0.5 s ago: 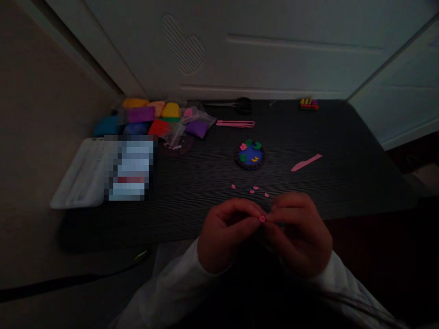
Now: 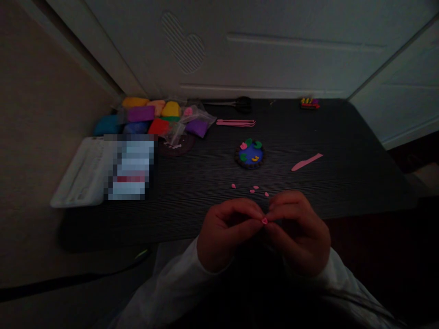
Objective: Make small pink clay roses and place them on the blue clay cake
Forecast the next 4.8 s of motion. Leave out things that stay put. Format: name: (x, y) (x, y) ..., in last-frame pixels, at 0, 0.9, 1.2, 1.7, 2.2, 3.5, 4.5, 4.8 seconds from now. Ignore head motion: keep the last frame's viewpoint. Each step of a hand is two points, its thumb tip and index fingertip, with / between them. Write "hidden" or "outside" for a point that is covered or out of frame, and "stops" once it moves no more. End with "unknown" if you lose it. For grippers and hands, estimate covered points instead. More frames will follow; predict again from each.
small pink clay rose: (264, 221) (261, 214) (263, 215) (261, 214) (251, 206) (238, 198) (258, 211) (261, 214)
left hand: (261, 225)/(262, 221) (258, 215)/(255, 210) (258, 218)/(257, 209) (258, 215)/(255, 210) (248, 204)/(251, 204) (236, 200)/(236, 198) (256, 212)/(255, 206) (260, 216)/(258, 209)
right hand: (268, 228)/(267, 220) (266, 226)/(261, 205) (266, 224)/(262, 214) (264, 225)/(261, 212) (291, 204)/(290, 193) (270, 197)/(263, 190) (277, 204)/(272, 200) (277, 208)/(267, 206)

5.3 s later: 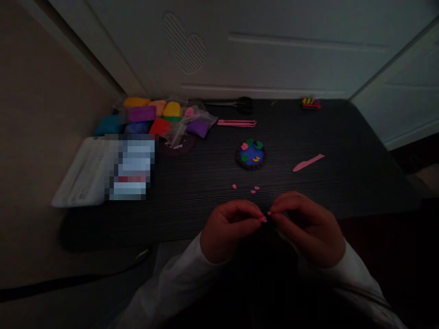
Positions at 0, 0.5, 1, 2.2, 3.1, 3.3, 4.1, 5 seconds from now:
small pink clay rose: (263, 220) (265, 223) (268, 226) (266, 258) outside outside outside hidden
pink clay petal: (269, 213) (272, 217) (272, 221) (307, 280) hidden hidden hidden hidden
left hand: (261, 225)/(261, 217) (263, 227)/(264, 221) (264, 229)/(266, 222) (267, 259)/(266, 254) outside outside outside/(292, 328) unknown
right hand: (277, 219)/(273, 215) (279, 225)/(274, 218) (281, 228)/(273, 222) (303, 266)/(299, 264) unknown

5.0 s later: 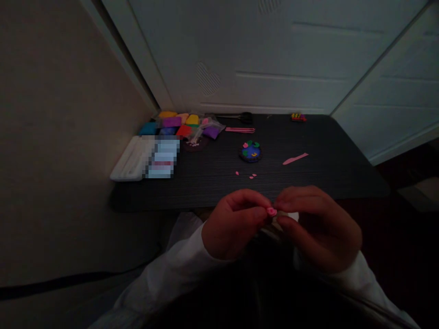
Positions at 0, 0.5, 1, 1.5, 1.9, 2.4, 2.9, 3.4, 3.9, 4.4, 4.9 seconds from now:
left hand: (268, 214)/(267, 207) (270, 216)/(271, 209) (271, 215)/(270, 207) (272, 221)/(270, 211) (271, 221)/(268, 210) (271, 227)/(269, 219) (269, 224)/(268, 218) (268, 216)/(265, 211) (267, 214)/(264, 208) (269, 214)/(265, 207) (266, 210)/(262, 205)
right hand: (280, 227)/(282, 209) (276, 228)/(276, 211) (277, 222)/(276, 209) (278, 215)/(278, 208) (277, 216)/(278, 209) (275, 222)/(274, 213) (274, 220)/(274, 215) (272, 213)/(271, 209) (272, 211)/(272, 209) (273, 212)/(271, 208) (277, 208)/(271, 205)

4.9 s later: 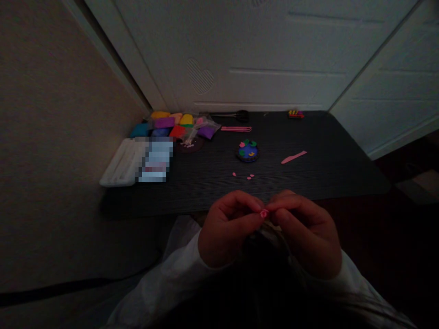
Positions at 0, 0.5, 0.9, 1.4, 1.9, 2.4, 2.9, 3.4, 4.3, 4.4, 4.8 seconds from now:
small pink clay rose: (264, 214) (267, 219) (268, 217) (271, 222) (274, 226) (257, 198) (264, 206) (269, 222) (272, 246) (272, 246) (274, 241)
left hand: (264, 218)/(259, 213) (267, 225)/(263, 217) (268, 223)/(265, 216) (269, 228)/(266, 220) (270, 231)/(266, 223) (253, 200)/(257, 196) (262, 208)/(262, 204) (267, 228)/(267, 222) (268, 252)/(272, 241) (270, 252)/(271, 241) (271, 244)/(270, 236)
right hand: (276, 216)/(269, 213) (272, 220)/(268, 219) (274, 220)/(269, 218) (276, 230)/(271, 223) (277, 233)/(275, 225) (276, 209)/(272, 202) (268, 219)/(269, 209) (270, 231)/(272, 224) (272, 252)/(267, 235) (272, 251)/(265, 235) (274, 250)/(268, 239)

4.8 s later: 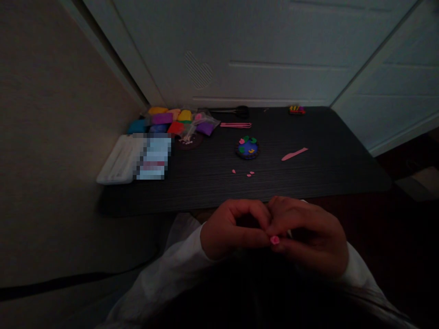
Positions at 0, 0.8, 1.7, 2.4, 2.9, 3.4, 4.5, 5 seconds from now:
small pink clay rose: (274, 240) (260, 203) (247, 193) (234, 185) (238, 183) (241, 184) (244, 191) (249, 200)
pink clay petal: (248, 175) (248, 175) (248, 175) (245, 176) (254, 170) (249, 179) (252, 184) (250, 189)
left hand: (271, 243)/(270, 235) (258, 204)/(259, 205) (245, 193)/(247, 193) (233, 185)/(233, 184) (237, 184)/(238, 183) (239, 185)/(240, 184) (244, 192)/(243, 190) (248, 202)/(248, 196)
right hand: (274, 249)/(268, 239) (262, 212)/(258, 201) (268, 184)/(264, 178) (247, 176)/(249, 176) (261, 170)/(260, 171) (257, 191)/(251, 182) (259, 192)/(254, 184) (257, 201)/(253, 190)

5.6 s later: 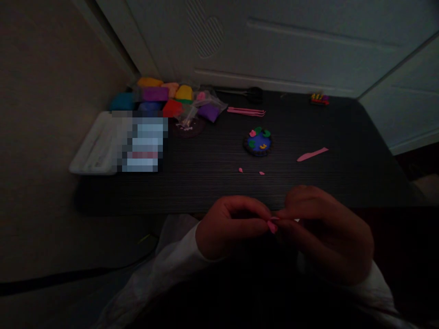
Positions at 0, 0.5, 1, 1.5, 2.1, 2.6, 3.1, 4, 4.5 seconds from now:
small pink clay rose: (272, 227) (270, 224) (270, 223) (270, 223) (270, 223) (270, 224) (270, 221) (267, 211) (267, 206)
pink clay petal: (274, 218) (273, 220) (273, 220) (273, 220) (273, 221) (274, 220) (273, 218) (271, 209) (271, 207)
left hand: (268, 228)/(272, 224) (267, 225)/(270, 221) (266, 224)/(268, 218) (267, 224)/(268, 218) (269, 224)/(270, 214) (270, 225)/(270, 215) (268, 223)/(269, 212) (262, 209)/(264, 209) (262, 205)/(266, 206)
right hand: (283, 230)/(279, 220) (283, 230)/(275, 223) (284, 234)/(277, 223) (282, 233)/(275, 225) (285, 233)/(278, 228) (284, 231)/(278, 226) (283, 228)/(277, 222) (279, 218)/(271, 207) (276, 218)/(272, 209)

